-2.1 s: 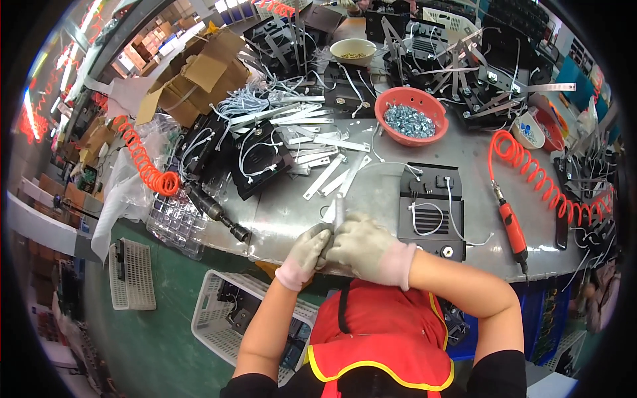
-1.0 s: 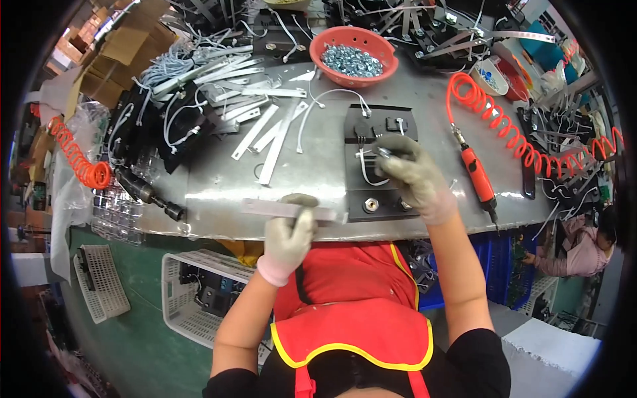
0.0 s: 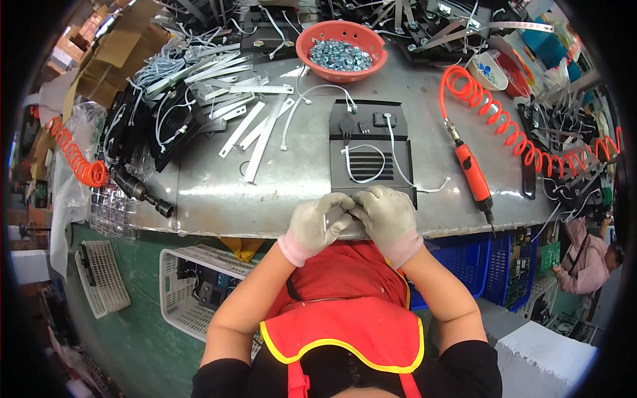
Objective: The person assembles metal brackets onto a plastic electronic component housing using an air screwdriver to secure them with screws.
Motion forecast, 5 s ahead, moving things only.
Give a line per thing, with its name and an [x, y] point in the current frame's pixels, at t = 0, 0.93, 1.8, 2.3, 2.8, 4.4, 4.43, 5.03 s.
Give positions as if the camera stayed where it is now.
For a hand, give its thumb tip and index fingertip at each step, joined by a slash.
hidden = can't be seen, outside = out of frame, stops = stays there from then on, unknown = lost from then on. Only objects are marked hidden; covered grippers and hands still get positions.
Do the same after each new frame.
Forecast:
short metal bracket: [325, 221] [329, 212] [344, 215] [330, 212] [326, 207] [331, 201] [332, 202] [344, 196]
red air screwdriver: [473, 174] [473, 174] [472, 171] [482, 180] [441, 196] [392, 183] [394, 179] [469, 159]
left hand: [350, 215]/[345, 200] [347, 216]/[346, 203] [353, 216]/[354, 202] [345, 219]/[347, 205] [338, 220]/[343, 207] [354, 209]/[353, 193] [354, 209]/[353, 194] [357, 217]/[351, 189]
right hand: [355, 210]/[360, 202] [360, 213]/[364, 201] [466, 183]/[484, 159] [467, 192]/[469, 168] [405, 200]/[432, 156] [356, 209]/[350, 163] [357, 204]/[354, 158] [462, 169]/[475, 151]

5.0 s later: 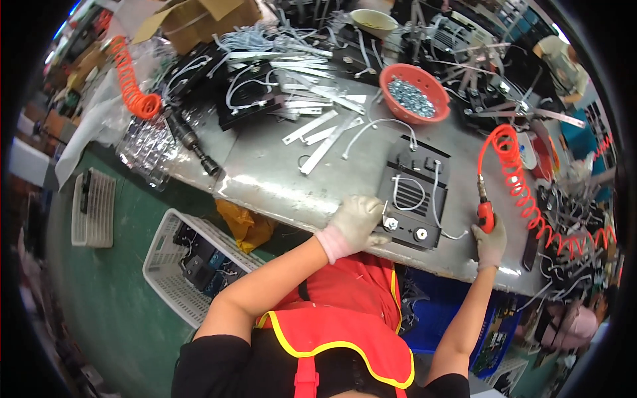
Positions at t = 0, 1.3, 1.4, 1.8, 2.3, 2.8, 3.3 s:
short metal bracket: [384, 214] [379, 246] stops
long metal bracket: [325, 145] [277, 238] [283, 230] [292, 213] [285, 208] [398, 176] [459, 209]
silver hex screw: hidden hidden hidden hidden [370, 176] [458, 237] [420, 239]
left hand: [382, 239]/[385, 213] [312, 258]/[317, 246] [305, 239]/[315, 236] [314, 222]/[321, 221] [302, 211]/[303, 200] [418, 198]/[416, 194] [446, 224]/[444, 218]
right hand: [478, 225]/[492, 213] [348, 279]/[346, 274] [386, 229]/[381, 219] [415, 105]/[409, 99] [378, 169]/[368, 167] [458, 242]/[455, 231] [424, 246]/[429, 239]

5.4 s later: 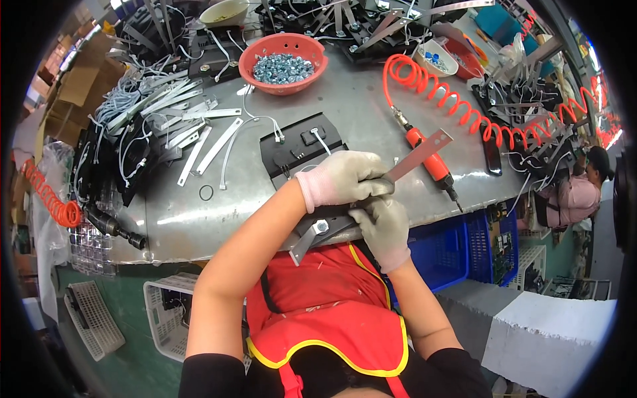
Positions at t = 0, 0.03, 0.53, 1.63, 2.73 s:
long metal bracket: [403, 167] [403, 167] [405, 168] [417, 178] [434, 173]
red air screwdriver: [429, 157] [429, 157] [429, 157] [458, 221] [424, 204]
black plastic housing with wires: [315, 176] [315, 176] [315, 176] [315, 176] [297, 172]
left hand: [382, 192]/[386, 182] [381, 191]/[385, 182] [383, 192]/[389, 186] [383, 197]/[384, 207] [388, 196]/[386, 202]
right hand: [353, 212]/[363, 205] [353, 211]/[362, 205] [359, 212]/[371, 212] [447, 228]/[473, 187] [393, 204]/[412, 173]

